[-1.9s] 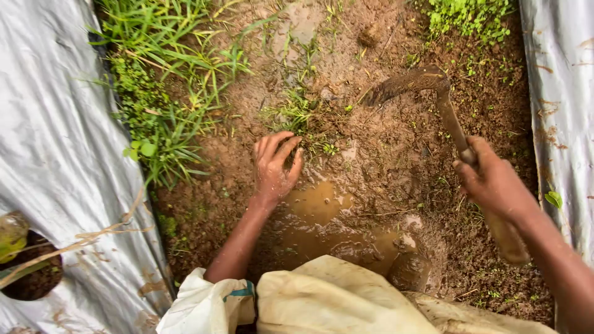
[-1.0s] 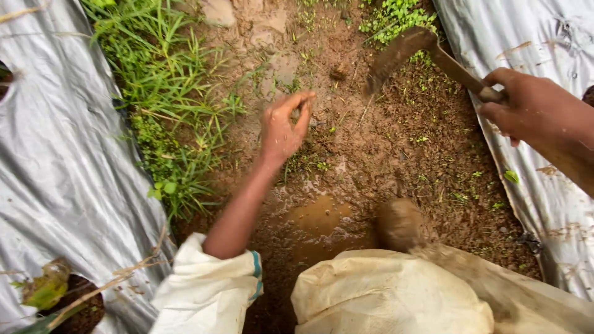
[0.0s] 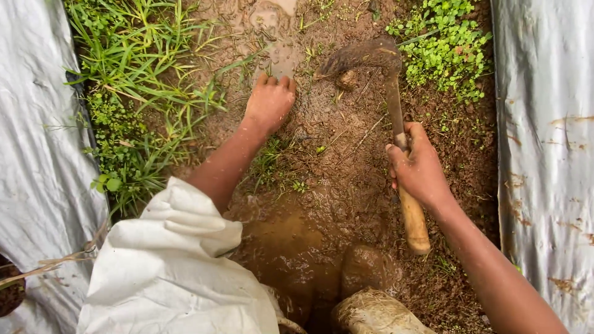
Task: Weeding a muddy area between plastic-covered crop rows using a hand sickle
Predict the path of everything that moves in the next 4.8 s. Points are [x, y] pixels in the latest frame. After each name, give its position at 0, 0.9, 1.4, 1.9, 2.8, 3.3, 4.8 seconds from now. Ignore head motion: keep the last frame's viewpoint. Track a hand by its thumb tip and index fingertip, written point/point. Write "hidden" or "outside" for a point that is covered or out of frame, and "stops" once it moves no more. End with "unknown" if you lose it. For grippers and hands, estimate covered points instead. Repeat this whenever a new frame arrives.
curved sickle with wooden handle: [396, 116] [366, 120] [374, 115] [368, 118] [358, 138] [352, 137] [352, 163]
left hand: [278, 101]/[287, 89] [274, 101]/[282, 95] [271, 103]/[278, 96] [269, 108]/[276, 103] [268, 113]/[275, 107] [267, 118]/[274, 112] [278, 158]/[264, 145]
right hand: [392, 149]/[395, 134] [368, 151]/[367, 138] [370, 146]/[371, 133] [362, 149]/[361, 135] [361, 171]/[361, 157] [357, 171]/[355, 157] [363, 193]/[365, 169]

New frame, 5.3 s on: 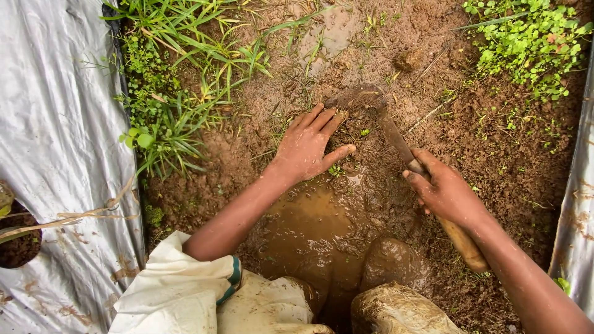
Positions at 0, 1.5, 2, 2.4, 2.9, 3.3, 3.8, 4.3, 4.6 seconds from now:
curved sickle with wooden handle: [399, 145] [400, 121] [428, 150] [415, 132] [420, 128] [414, 138] [427, 149] [563, 80] [500, 89]
muddy clump of pulled weeds: [327, 135] [329, 139] [330, 139] [328, 139] [329, 140] [328, 140] [329, 142] [319, 142] [305, 142]
small round mud-covered stone: [407, 59] [407, 59] [407, 59] [407, 59] [407, 59] [407, 59] [407, 59] [462, 21] [453, 15]
left hand: [351, 148]/[340, 117] [344, 149]/[337, 126] [351, 149]/[338, 119] [348, 147]/[337, 120] [346, 149]/[337, 120] [346, 148]/[337, 120] [348, 151]/[336, 124] [343, 139]/[333, 111] [348, 108]/[350, 84]
right hand: [417, 180]/[414, 153] [403, 162]/[405, 134] [435, 190]/[439, 157] [416, 166]/[414, 144] [422, 162]/[421, 154] [419, 172]/[414, 158] [430, 183]/[425, 171] [526, 119]/[542, 106] [480, 124]/[493, 101]

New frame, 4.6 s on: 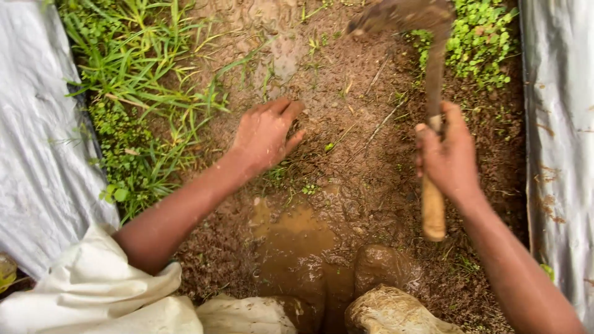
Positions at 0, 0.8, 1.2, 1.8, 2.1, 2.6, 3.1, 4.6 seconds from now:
curved sickle with wooden handle: [433, 93] [409, 103] [404, 106] [403, 109] [400, 114] [409, 112] [384, 142] [388, 106]
small round mud-covered stone: [382, 27] [366, 13] stops
left hand: [303, 131]/[300, 108] [296, 78]/[309, 65] [304, 75]/[310, 67] [312, 89]/[312, 86] [311, 88]/[313, 89] [307, 92]/[308, 94] [301, 118]/[305, 117] [282, 103]/[282, 80]
right hand: [422, 128]/[431, 104] [408, 134]/[407, 124] [402, 136]/[402, 127] [402, 144]/[403, 121] [402, 148]/[401, 128] [408, 147]/[407, 130] [390, 180]/[388, 158] [387, 137]/[387, 126]

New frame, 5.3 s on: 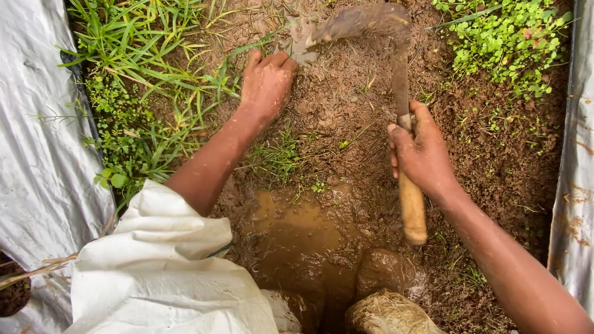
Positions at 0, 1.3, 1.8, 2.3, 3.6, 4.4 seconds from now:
curved sickle with wooden handle: [401, 97] [389, 89] [392, 90] [397, 109] [366, 113] [378, 115]
left hand: [277, 80]/[292, 67] [273, 73]/[285, 48] [273, 72]/[282, 56] [279, 102]/[281, 103] [258, 91]/[271, 73] [297, 125]/[293, 126]
right hand: [393, 131]/[392, 118] [385, 118]/[387, 102] [387, 120]/[387, 112] [394, 145]/[394, 121] [368, 138]/[369, 126] [385, 154]/[385, 129]

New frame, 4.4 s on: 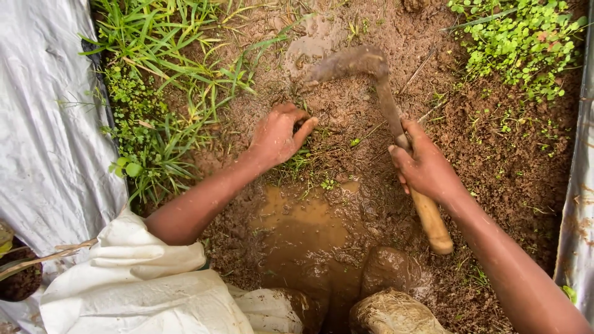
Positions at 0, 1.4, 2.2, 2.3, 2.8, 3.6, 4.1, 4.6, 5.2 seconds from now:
curved sickle with wooden handle: [392, 115] [401, 136] [392, 124] [399, 110] [396, 141] [448, 179] [378, 161] [349, 160] [350, 164]
muddy clump of pulled weeds: [297, 154] [303, 155] [308, 151] [307, 150] [306, 154] [315, 158] [286, 149] [267, 153] [260, 151]
left hand: [310, 123]/[306, 123] [326, 158]/[316, 128] [323, 153]/[315, 130] [324, 154]/[315, 130] [325, 158]/[316, 132] [325, 170]/[322, 138] [286, 162]/[283, 132] [274, 173]/[259, 132] [261, 154]/[258, 130]
right hand: [398, 153]/[398, 129] [413, 172]/[412, 144] [401, 154]/[398, 128] [405, 146]/[401, 120] [409, 178]/[405, 149] [465, 221]/[457, 200] [394, 203]/[388, 177] [369, 191]/[366, 185] [370, 179]/[365, 201]

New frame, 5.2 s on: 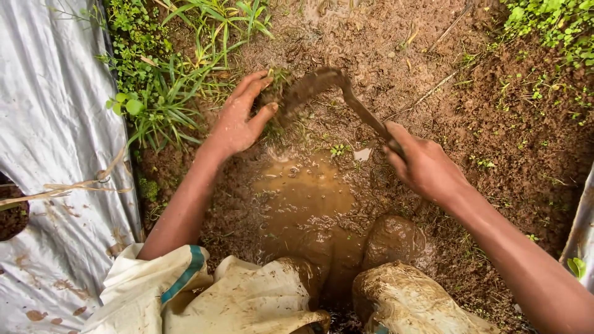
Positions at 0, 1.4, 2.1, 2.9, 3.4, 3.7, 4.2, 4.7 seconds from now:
curved sickle with wooden handle: [371, 121] [461, 104] [438, 133] [381, 122] [411, 126] [389, 116] [393, 119] [351, 138]
left hand: [275, 104]/[272, 78] [278, 112]/[269, 79] [274, 117]/[267, 79] [266, 108]/[267, 84] [272, 109]/[267, 79] [273, 109]/[267, 79] [273, 110]/[266, 80] [251, 96]/[266, 85]
right hand: [392, 137]/[383, 162] [466, 153]/[463, 122] [470, 179]/[459, 140] [407, 169]/[397, 136] [435, 164]/[422, 133] [410, 154]/[402, 117] [411, 153]/[401, 131] [381, 166]/[374, 163]

